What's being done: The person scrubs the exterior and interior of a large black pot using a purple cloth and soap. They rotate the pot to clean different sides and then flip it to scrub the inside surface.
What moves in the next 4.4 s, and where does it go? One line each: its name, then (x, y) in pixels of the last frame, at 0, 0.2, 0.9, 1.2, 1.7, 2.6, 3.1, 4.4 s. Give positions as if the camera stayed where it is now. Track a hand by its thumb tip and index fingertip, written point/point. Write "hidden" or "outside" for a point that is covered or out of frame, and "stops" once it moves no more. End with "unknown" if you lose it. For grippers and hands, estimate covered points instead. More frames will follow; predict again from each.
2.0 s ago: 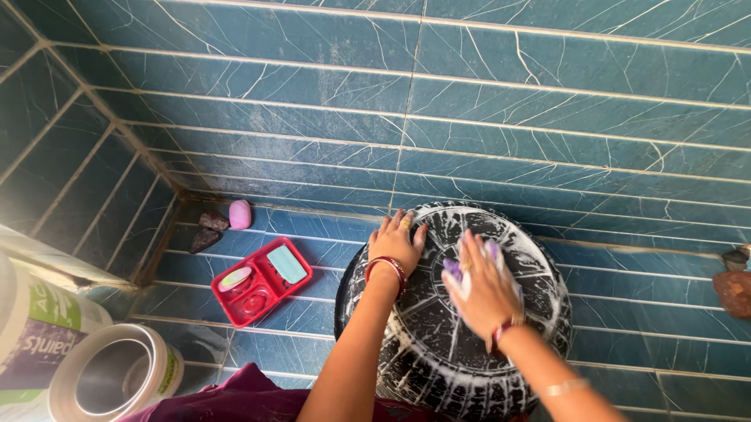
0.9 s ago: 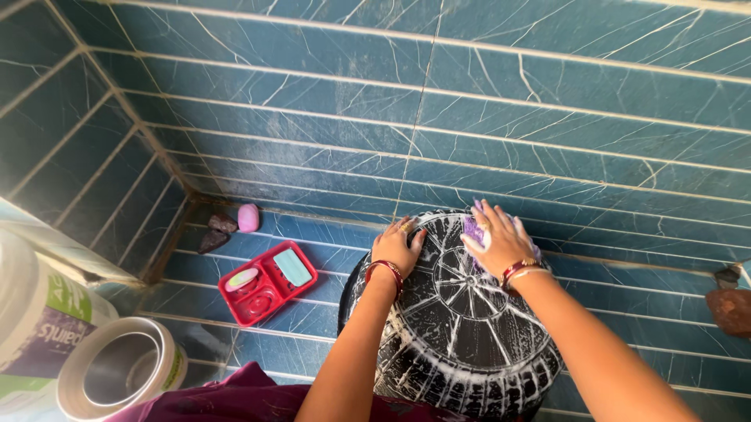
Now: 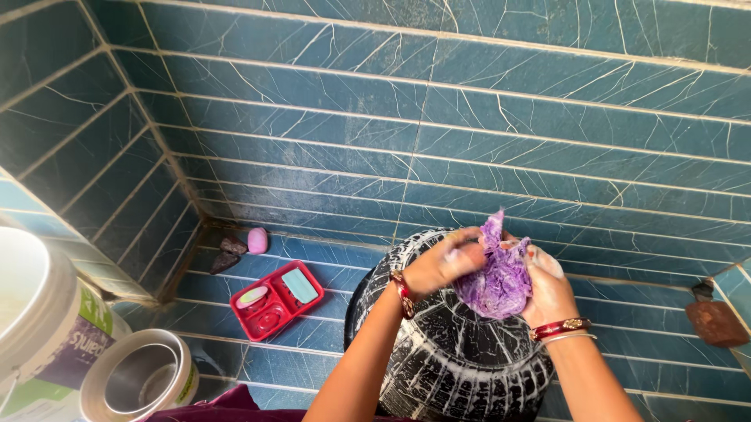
purple cloth: (496, 279) (496, 279) (478, 251) (473, 261) (485, 269) (508, 278) (500, 299) (456, 257)
left hand: (478, 259)/(480, 232) (487, 273)/(482, 244) (434, 228)/(417, 219) (486, 248)/(481, 229) (476, 236)/(457, 224) (452, 229)/(457, 215) (444, 255)/(447, 244) (407, 253)/(406, 245)
right hand: (523, 250)/(507, 241) (527, 250)/(510, 244) (596, 246)/(587, 241) (500, 268)/(514, 226) (507, 270)/(518, 258) (554, 259)/(556, 243) (548, 291)/(536, 279) (447, 271)/(443, 246)

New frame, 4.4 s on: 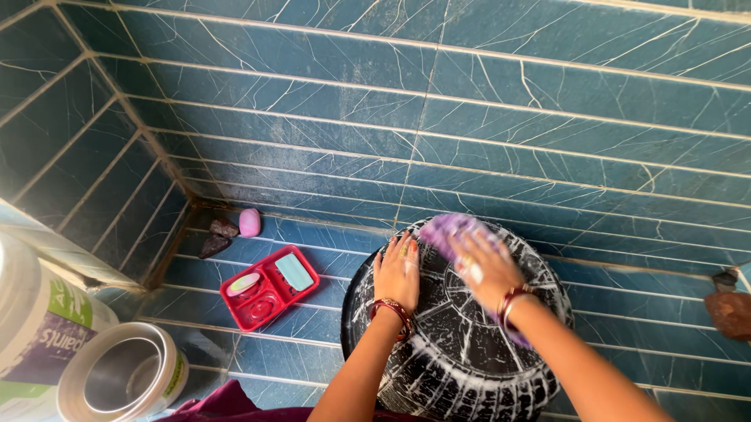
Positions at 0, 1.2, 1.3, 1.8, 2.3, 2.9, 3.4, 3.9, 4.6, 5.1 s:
purple cloth: (466, 249) (467, 264) (461, 250) (459, 238) (454, 300) (463, 298) (486, 234) (499, 346) (465, 345) (504, 249)
right hand: (456, 264)/(452, 236) (440, 303)/(445, 255) (434, 284)/(440, 245) (443, 265)/(436, 234) (460, 308)/(443, 284) (430, 333)/(427, 287) (452, 246)/(452, 216) (486, 375)/(459, 337) (444, 370)/(427, 333) (476, 258)/(473, 229)

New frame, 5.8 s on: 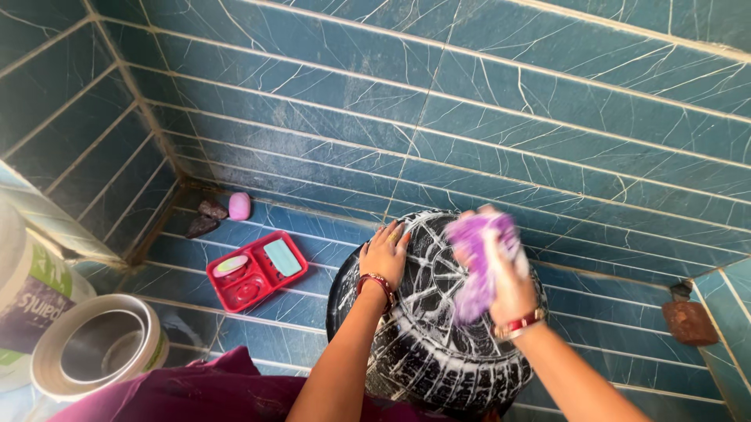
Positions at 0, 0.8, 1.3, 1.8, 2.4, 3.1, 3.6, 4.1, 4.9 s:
purple cloth: (481, 258) (457, 243) (467, 304) (476, 245) (449, 307) (466, 338) (453, 242) (515, 288) (420, 285)
left hand: (405, 239)/(402, 224) (408, 239)/(398, 223) (404, 237)/(400, 225) (400, 240)/(399, 226) (403, 242)/(401, 226) (405, 239)/(403, 226) (399, 237)/(399, 224) (401, 236)/(399, 223) (363, 229)/(367, 212)
right hand: (486, 243)/(484, 234) (445, 260)/(440, 234) (447, 328)/(440, 288) (454, 256)/(452, 224) (444, 323)/(419, 297) (453, 357)/(431, 321) (442, 259)/(435, 227) (492, 305)/(478, 280) (402, 309)/(394, 274)

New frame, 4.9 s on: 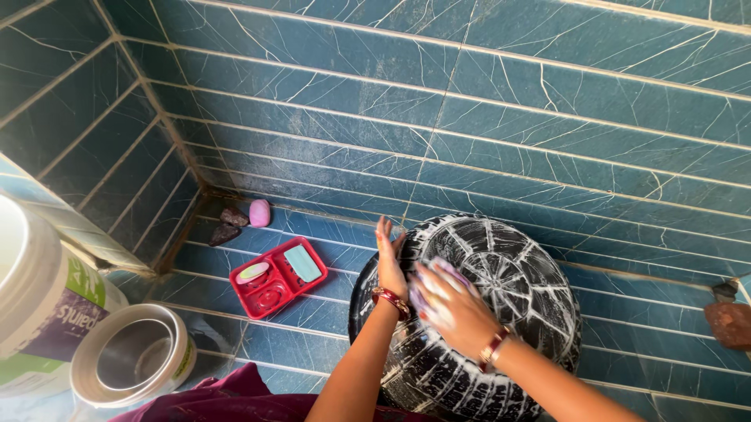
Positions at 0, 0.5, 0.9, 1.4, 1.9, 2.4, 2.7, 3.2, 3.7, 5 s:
purple cloth: (439, 288) (541, 327) (526, 242) (434, 221) (439, 218) (565, 274) (568, 321) (450, 343) (434, 242) (515, 251)
left hand: (379, 233)/(382, 215) (426, 238)/(420, 222) (414, 233)/(423, 229) (392, 226)/(410, 213) (402, 228)/(387, 213) (418, 227)/(413, 218) (416, 227)/(417, 221) (395, 214)/(423, 217) (415, 219)/(426, 217) (433, 241)/(434, 224)
right hand: (421, 313)/(412, 278) (531, 349)/(511, 323) (523, 259)/(522, 234) (433, 221)/(441, 223) (449, 224)/(430, 216) (563, 273)/(568, 269) (561, 328)/(575, 321) (438, 373)/(415, 350) (416, 269)/(413, 255) (489, 257)/(500, 232)

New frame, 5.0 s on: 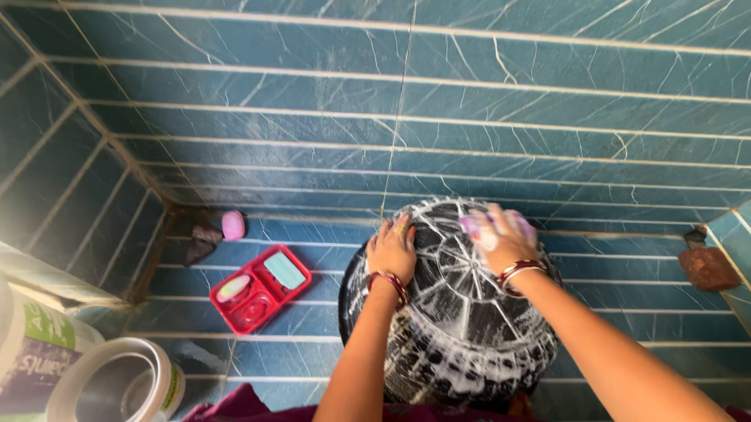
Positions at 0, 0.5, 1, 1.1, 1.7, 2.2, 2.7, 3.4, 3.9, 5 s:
purple cloth: (493, 229) (498, 286) (449, 307) (474, 311) (452, 319) (461, 241) (502, 237) (484, 297) (461, 276) (483, 328)
right hand: (468, 239)/(476, 213) (493, 295)/(475, 263) (447, 331)/(431, 295) (467, 332)/(448, 294) (453, 343)/(434, 308) (447, 257)/(439, 246) (486, 252)/(481, 224) (479, 295)/(470, 252) (447, 297)/(442, 255) (472, 350)/(444, 308)

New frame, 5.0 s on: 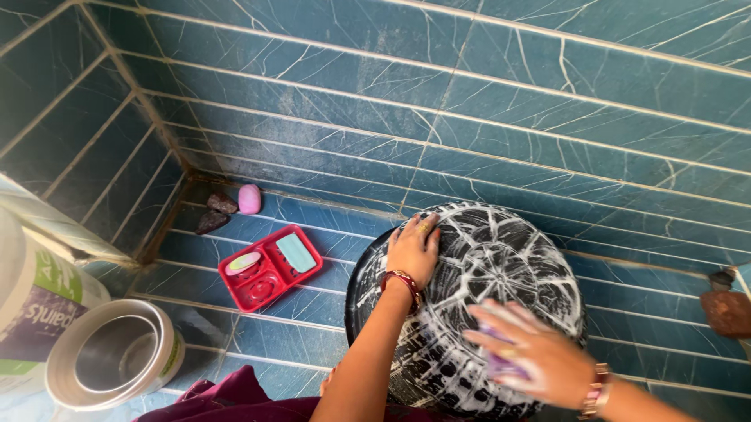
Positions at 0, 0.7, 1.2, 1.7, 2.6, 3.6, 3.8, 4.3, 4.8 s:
large black pot: (468, 312) (472, 316) (469, 312) (465, 317) (469, 315) (469, 315) (467, 313) (464, 311) (484, 318)
purple cloth: (502, 343) (438, 283) (550, 280) (452, 301) (449, 282) (463, 330) (536, 349) (487, 219) (448, 270)
left hand: (437, 232)/(436, 217) (424, 223)/(434, 212) (439, 231)/(438, 215) (428, 238)/(428, 215) (425, 225)/(421, 216) (429, 230)/(428, 220) (430, 231)/(431, 221) (421, 222)/(420, 216) (404, 215)/(412, 204)
right hand: (487, 364)/(465, 317) (426, 296)/(431, 265) (538, 290)/(522, 264) (444, 316)/(447, 258) (441, 290)/(435, 255) (450, 346)/(437, 304) (522, 373)/(492, 338) (466, 228)/(471, 203) (429, 288)/(429, 257)

